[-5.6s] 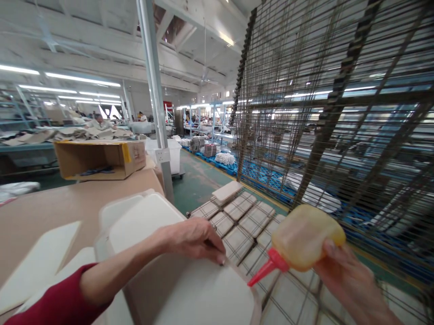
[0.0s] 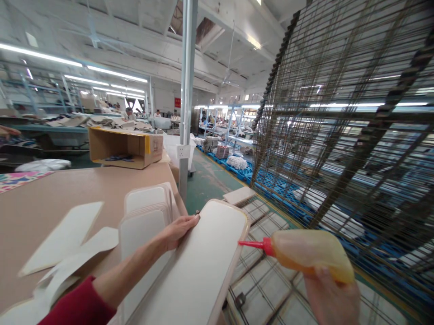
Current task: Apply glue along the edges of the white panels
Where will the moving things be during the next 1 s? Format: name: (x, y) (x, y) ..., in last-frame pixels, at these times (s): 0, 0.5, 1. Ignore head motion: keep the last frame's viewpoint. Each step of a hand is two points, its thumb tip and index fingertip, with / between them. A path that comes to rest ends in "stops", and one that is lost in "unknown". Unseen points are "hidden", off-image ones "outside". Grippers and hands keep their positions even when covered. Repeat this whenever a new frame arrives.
yellow glue bottle with red nozzle: (309, 253) (300, 256) (296, 263)
white rounded panel: (197, 268) (191, 273) (190, 278)
right hand: (315, 260)/(323, 249) (305, 264)/(310, 249) (299, 275)/(297, 255)

